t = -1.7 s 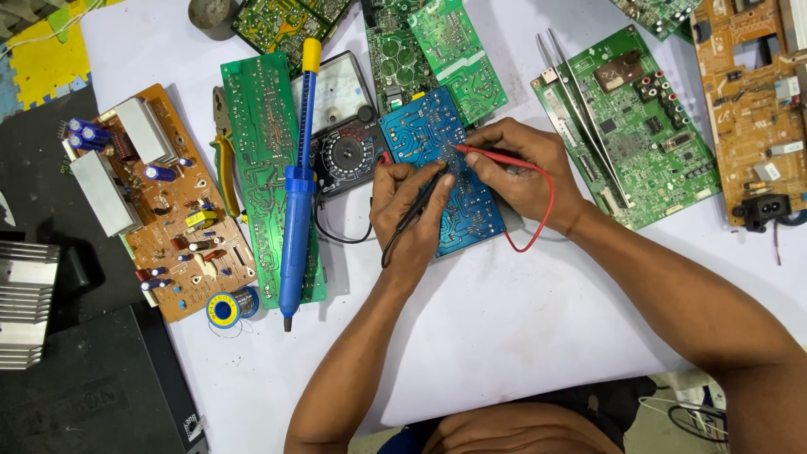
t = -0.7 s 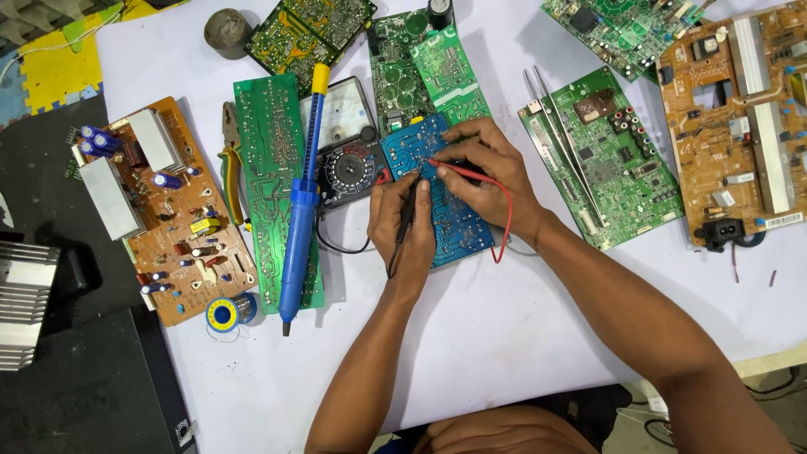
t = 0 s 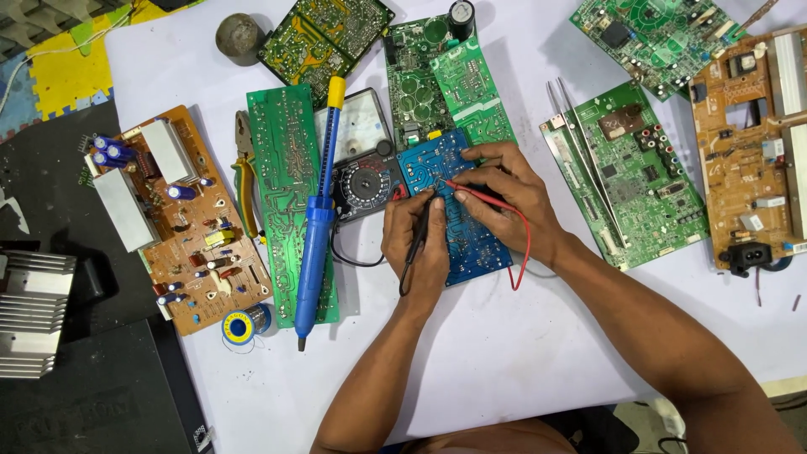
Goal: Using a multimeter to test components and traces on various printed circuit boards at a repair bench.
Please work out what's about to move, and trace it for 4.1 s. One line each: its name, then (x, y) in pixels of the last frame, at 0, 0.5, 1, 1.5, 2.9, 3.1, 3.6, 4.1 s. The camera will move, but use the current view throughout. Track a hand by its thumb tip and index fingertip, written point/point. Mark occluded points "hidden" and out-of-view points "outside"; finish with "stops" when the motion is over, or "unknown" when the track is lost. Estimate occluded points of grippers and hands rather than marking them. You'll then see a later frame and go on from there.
red multimeter probe: (482, 197) (477, 193) (479, 192) (479, 197) (492, 206) (490, 204) (500, 202) (498, 198)
left hand: (435, 200)/(433, 197) (437, 203)/(436, 203) (431, 202)/(429, 203) (428, 203)/(426, 201) (438, 215)/(434, 208) (437, 213)/(433, 206) (434, 216)/(435, 213) (440, 211)/(435, 201)
right hand: (459, 190)/(453, 178) (456, 189)/(450, 175) (454, 185)/(450, 171) (454, 191)/(450, 180) (467, 199)/(466, 191) (465, 197)/(464, 186) (470, 207)/(468, 196) (472, 211)/(470, 191)

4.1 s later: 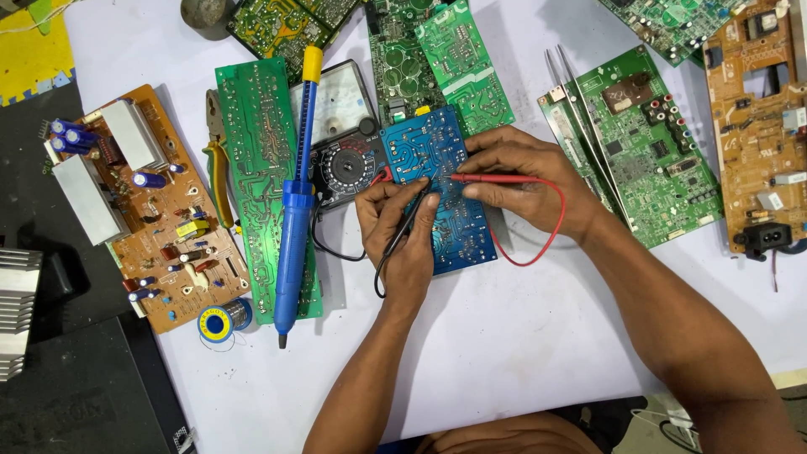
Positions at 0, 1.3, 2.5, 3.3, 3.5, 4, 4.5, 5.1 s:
red multimeter probe: (496, 178) (504, 171) (503, 181) (495, 182) (497, 181) (497, 183) (476, 194) (486, 195)
black multimeter probe: (406, 221) (410, 220) (409, 230) (395, 235) (397, 231) stops
left hand: (432, 194)/(425, 182) (441, 196)/(432, 180) (437, 200)/(433, 193) (429, 201)/(428, 205) (427, 199)/(427, 200) (424, 199)/(425, 202) (426, 198)/(423, 195) (425, 197)/(422, 194)
right hand: (467, 193)/(465, 170) (474, 176)/(471, 164) (472, 188)/(470, 178) (468, 189)/(462, 175) (467, 190)/(463, 174) (466, 192)/(462, 178) (451, 196)/(447, 177) (456, 197)/(450, 183)

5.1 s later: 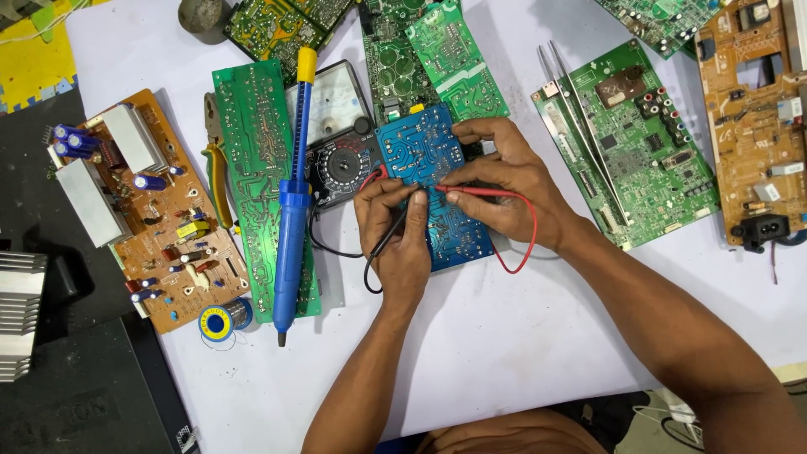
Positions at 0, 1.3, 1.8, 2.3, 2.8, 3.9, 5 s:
red multimeter probe: (479, 192) (487, 180) (496, 182) (495, 189) (484, 188) (489, 176) (482, 174)
left hand: (419, 194)/(416, 192) (417, 196)/(420, 196) (422, 200)/(423, 211) (419, 204)/(416, 223) (412, 199)/(418, 214) (419, 197)/(419, 197) (431, 191)/(424, 180)
right hand: (450, 194)/(443, 180) (456, 181)/(452, 171) (465, 191)/(461, 181) (463, 204)/(455, 194) (455, 199)/(448, 185) (461, 182)/(459, 169) (457, 177)/(453, 164)

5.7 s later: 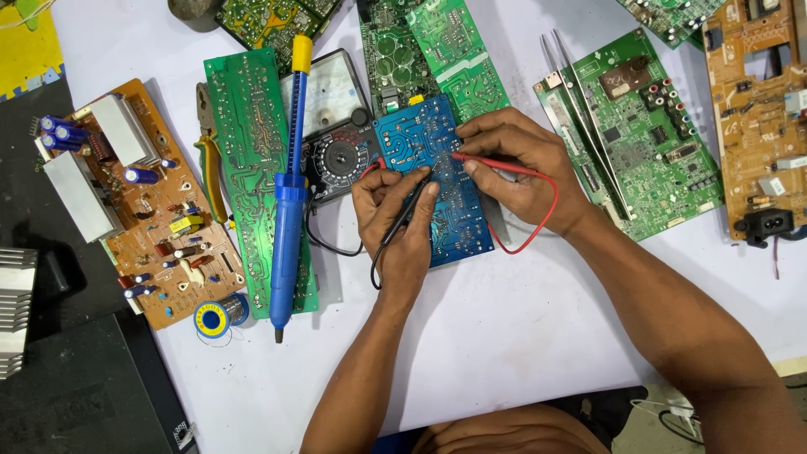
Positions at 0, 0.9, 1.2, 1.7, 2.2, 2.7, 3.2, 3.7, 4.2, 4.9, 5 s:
red multimeter probe: (494, 163) (511, 163) (512, 158) (499, 154) (484, 167) (480, 174) (488, 167) (480, 171) (483, 175) (486, 181) (483, 168)
black multimeter probe: (402, 214) (402, 216) (408, 217) (402, 214) (398, 212) (401, 212) (394, 214) (391, 217) (388, 222) (383, 221) (381, 222)
left hand: (431, 183)/(424, 169) (440, 188)/(434, 174) (445, 193)/(440, 183) (435, 185)/(431, 174) (428, 182)/(423, 171) (429, 181)/(424, 170) (420, 183)/(418, 171) (423, 186)/(424, 178) (418, 187)/(419, 188) stops
right hand: (465, 164)/(462, 151) (481, 170)/(481, 163) (481, 165)/(478, 161) (467, 159)/(465, 142) (456, 167)/(452, 151) (452, 177)/(448, 162) (458, 166)/(458, 155) (455, 172)/(451, 159) (455, 180)/(451, 167) (453, 189)/(448, 179) (454, 171)/(450, 159)

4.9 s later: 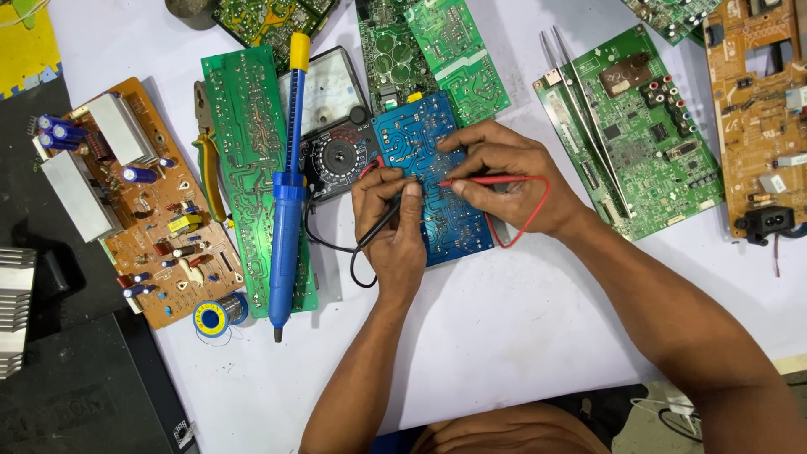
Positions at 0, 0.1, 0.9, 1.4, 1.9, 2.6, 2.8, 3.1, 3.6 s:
red multimeter probe: (484, 180) (482, 167) (487, 161) (487, 160) (471, 167) (467, 161) (465, 154) (465, 154) (481, 152)
black multimeter probe: (381, 221) (379, 222) (396, 212) (390, 213) stops
left hand: (412, 185)/(415, 186) (412, 188)/(415, 188) (426, 182)/(422, 173) (422, 180)/(418, 170) (406, 178)/(403, 169) (412, 175)/(404, 161) stops
right hand: (451, 188)/(446, 178) (453, 170)/(448, 158) (458, 162)/(455, 149) (460, 158)/(455, 142) (446, 166)/(437, 147) (443, 160)/(433, 141) (442, 150)/(432, 130) (442, 151)/(433, 132) (458, 157)/(448, 135)

